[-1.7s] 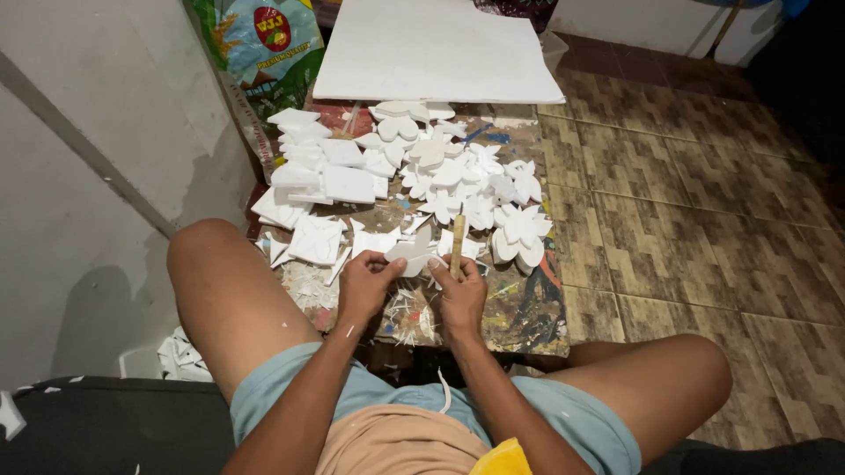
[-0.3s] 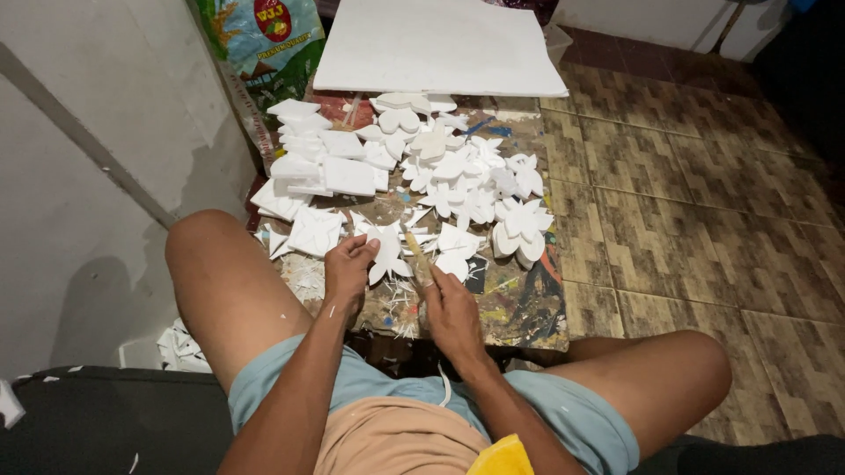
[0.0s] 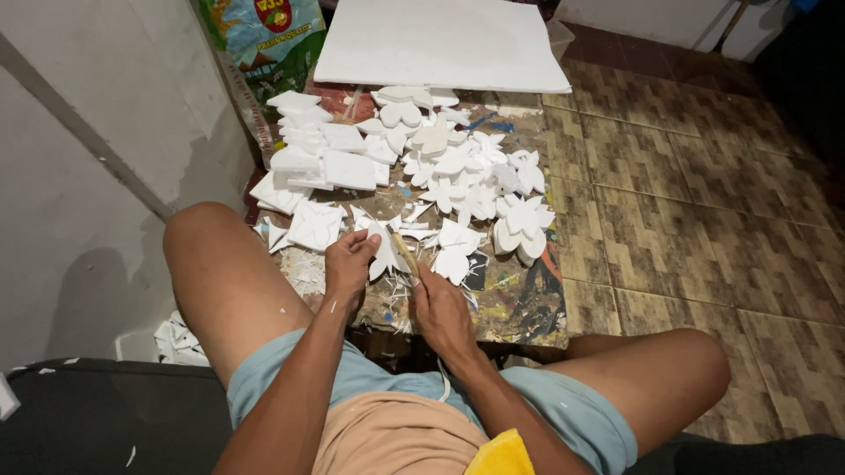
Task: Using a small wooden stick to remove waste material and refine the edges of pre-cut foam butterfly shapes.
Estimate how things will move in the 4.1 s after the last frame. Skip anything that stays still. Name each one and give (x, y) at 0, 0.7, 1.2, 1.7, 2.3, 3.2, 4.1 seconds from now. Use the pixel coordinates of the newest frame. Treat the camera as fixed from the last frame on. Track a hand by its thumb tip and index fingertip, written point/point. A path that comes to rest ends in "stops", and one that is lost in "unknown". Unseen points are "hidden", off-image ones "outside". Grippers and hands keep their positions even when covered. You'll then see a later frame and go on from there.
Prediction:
small wooden stick tool: (408, 259) (406, 258) (404, 258) (405, 264) (404, 272) (405, 281) (393, 261)
right hand: (414, 285)/(415, 266) (410, 283)/(414, 265) (408, 286)/(412, 264) (409, 292)/(413, 270) (409, 300)/(413, 279) (410, 311)/(414, 291) (407, 296)/(405, 262)

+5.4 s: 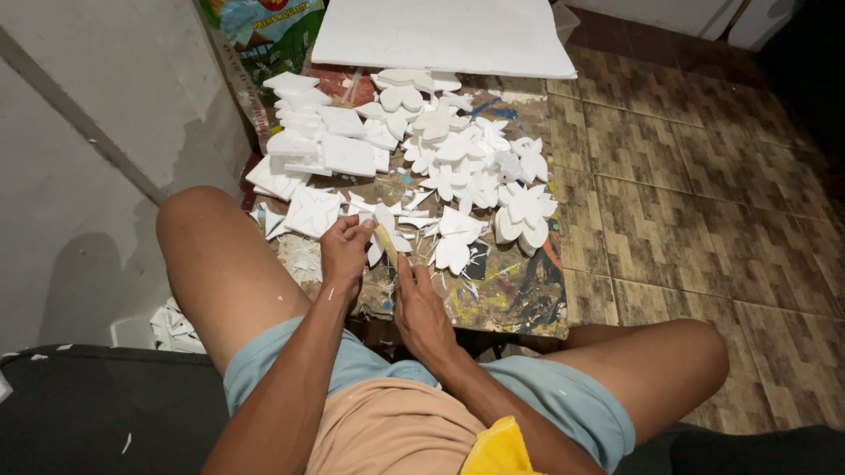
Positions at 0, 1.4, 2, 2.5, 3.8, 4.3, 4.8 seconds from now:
small wooden stick tool: (389, 249) (393, 260) (394, 265) (398, 271) (409, 244) stops
right hand: (400, 291)/(401, 251) (402, 299)/(403, 261) (403, 305)/(406, 265) (404, 310)/(409, 271) (422, 265)/(420, 249) stops

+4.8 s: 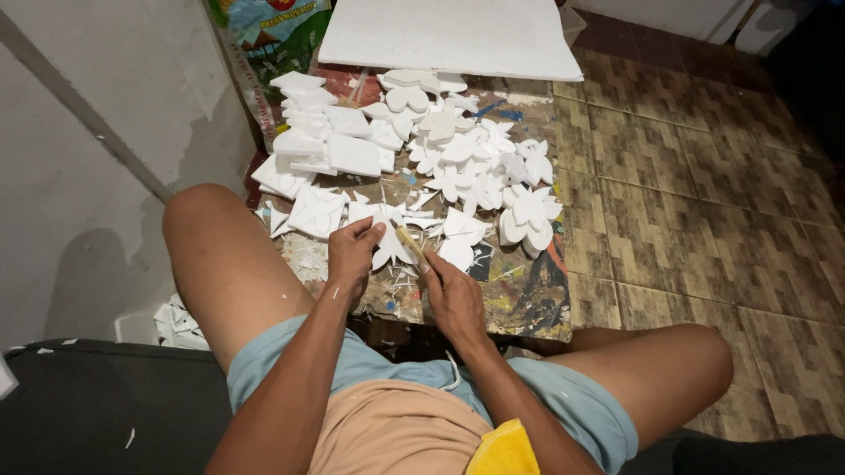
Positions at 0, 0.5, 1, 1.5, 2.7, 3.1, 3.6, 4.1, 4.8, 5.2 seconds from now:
white foam butterfly: (391, 241) (386, 232) (393, 212) (414, 226) (391, 238) (392, 238) (394, 246) stops
small wooden stick tool: (413, 249) (431, 273) (453, 221) (459, 199) (454, 242) (450, 241) (440, 255) (434, 255) (438, 260) (445, 264)
left hand: (380, 224)/(372, 219) (370, 220)/(365, 218) (376, 225)/(369, 222) (388, 227)/(395, 220) (392, 241)/(389, 230) (396, 242)/(390, 227) (396, 252)/(394, 239) stops
right hand: (425, 271)/(424, 255) (446, 293)/(441, 282) (422, 242)/(433, 247) (443, 225)/(448, 217) (465, 270)/(462, 255) (465, 255)/(462, 241) (462, 273)/(456, 254) (461, 275)/(440, 255) (465, 279)/(451, 262) (463, 286)/(453, 273)

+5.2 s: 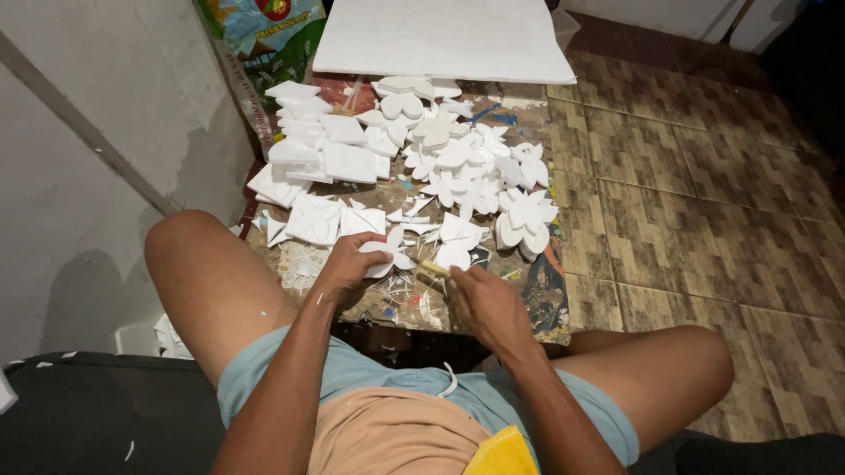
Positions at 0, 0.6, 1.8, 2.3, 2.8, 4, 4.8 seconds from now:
small wooden stick tool: (440, 270) (422, 276) (423, 275) (424, 274) (427, 278) (445, 269) (422, 277)
right hand: (458, 292)/(447, 280) (447, 304)/(429, 277) (450, 302)/(430, 278) (452, 301)/(434, 277) (453, 308)/(437, 279) (458, 296)/(449, 274) (445, 310)/(430, 283)

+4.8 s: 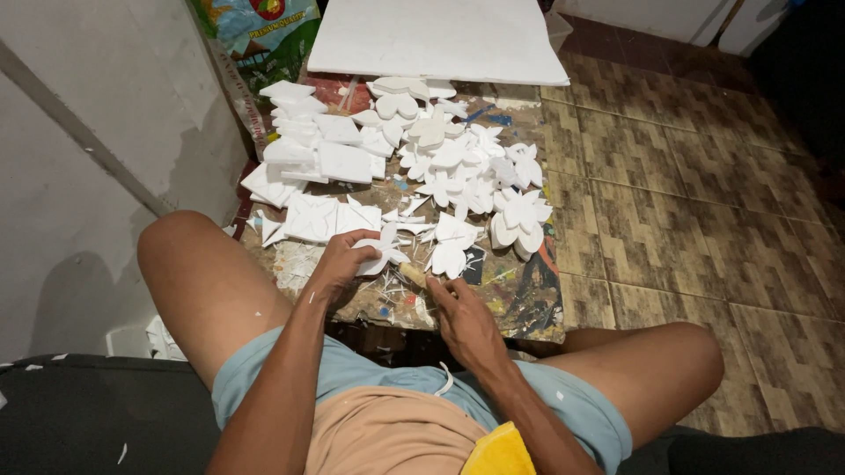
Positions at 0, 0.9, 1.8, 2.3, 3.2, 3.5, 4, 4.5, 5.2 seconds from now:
white foam butterfly: (380, 251) (383, 254) (380, 254) (380, 255) (383, 256) (383, 256) (389, 244) (394, 237) (387, 240)
small wooden stick tool: (417, 277) (426, 280) (423, 270) (424, 271) (425, 278) (427, 279) (477, 240) (476, 213) (431, 229)
left hand: (374, 254)/(380, 239) (376, 259)/(385, 243) (373, 259)/(383, 243) (375, 260)/(386, 244) (375, 261)/(386, 244) (374, 261)/(386, 244) (388, 248)/(386, 231) (394, 242)/(387, 225) (383, 241)/(379, 238)
right hand: (441, 309)/(425, 283) (456, 311)/(435, 283) (453, 294)/(435, 274) (450, 296)/(438, 277) (454, 301)/(437, 280) (461, 300)/(440, 281) (462, 257)/(468, 251) (448, 234)/(463, 226) (412, 255)/(417, 246)

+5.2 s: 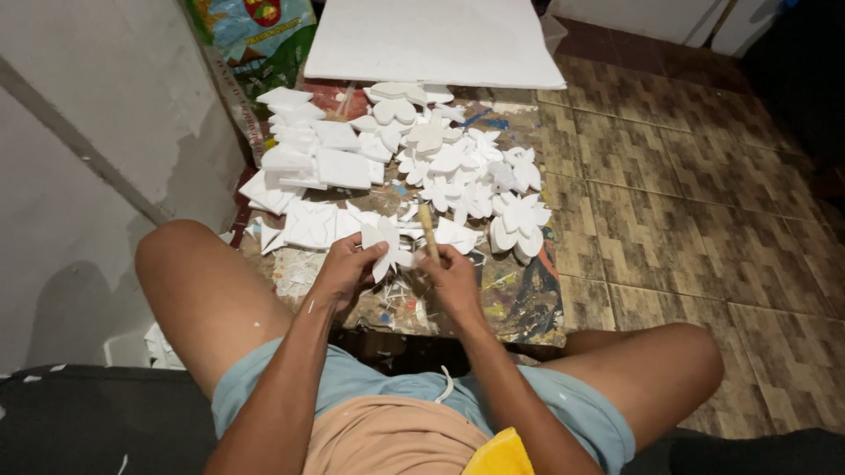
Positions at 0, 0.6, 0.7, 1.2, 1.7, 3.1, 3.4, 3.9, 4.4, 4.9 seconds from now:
small wooden stick tool: (429, 235) (436, 277) (432, 275) (423, 275) (423, 274) (426, 282) (430, 281) (414, 285) stops
right hand: (411, 262)/(416, 253) (457, 307)/(446, 281) (459, 304)/(443, 274) (452, 306)/(435, 280) (449, 297)/(432, 284) (446, 308)/(439, 296) (450, 308)/(438, 285) (440, 321)/(422, 290) stops

